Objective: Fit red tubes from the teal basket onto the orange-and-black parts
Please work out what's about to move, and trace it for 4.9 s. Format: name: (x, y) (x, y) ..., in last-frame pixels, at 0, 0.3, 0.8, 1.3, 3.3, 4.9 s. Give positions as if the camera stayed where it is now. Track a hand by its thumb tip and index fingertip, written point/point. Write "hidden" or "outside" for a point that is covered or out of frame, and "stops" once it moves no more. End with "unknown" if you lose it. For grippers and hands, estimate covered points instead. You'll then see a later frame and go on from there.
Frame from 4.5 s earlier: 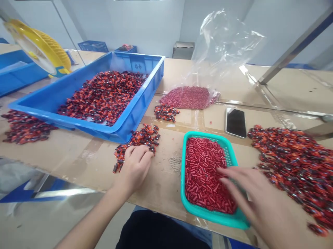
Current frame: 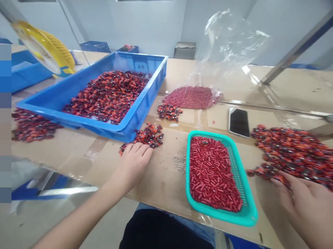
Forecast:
orange-and-black part: hidden hidden hidden (201, 192) (225, 222) hidden
left hand: (147, 153)/(153, 155) (150, 149)/(154, 151) (180, 182)/(185, 175) (214, 202)/(206, 191) (221, 231)/(236, 225) (156, 155)/(162, 152)

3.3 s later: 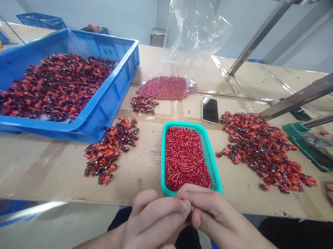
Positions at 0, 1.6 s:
left hand: (187, 220)/(198, 213) (127, 154)/(134, 150)
right hand: (189, 221)/(179, 233) (188, 166)/(184, 160)

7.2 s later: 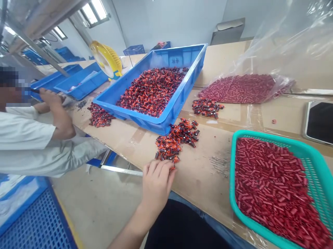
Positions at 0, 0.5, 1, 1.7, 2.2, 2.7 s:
orange-and-black part: hidden (216, 191) (265, 227) hidden hidden outside
left hand: (171, 168)/(173, 167) (215, 194)/(204, 189) (269, 230)/(244, 229) (247, 236)/outside unknown

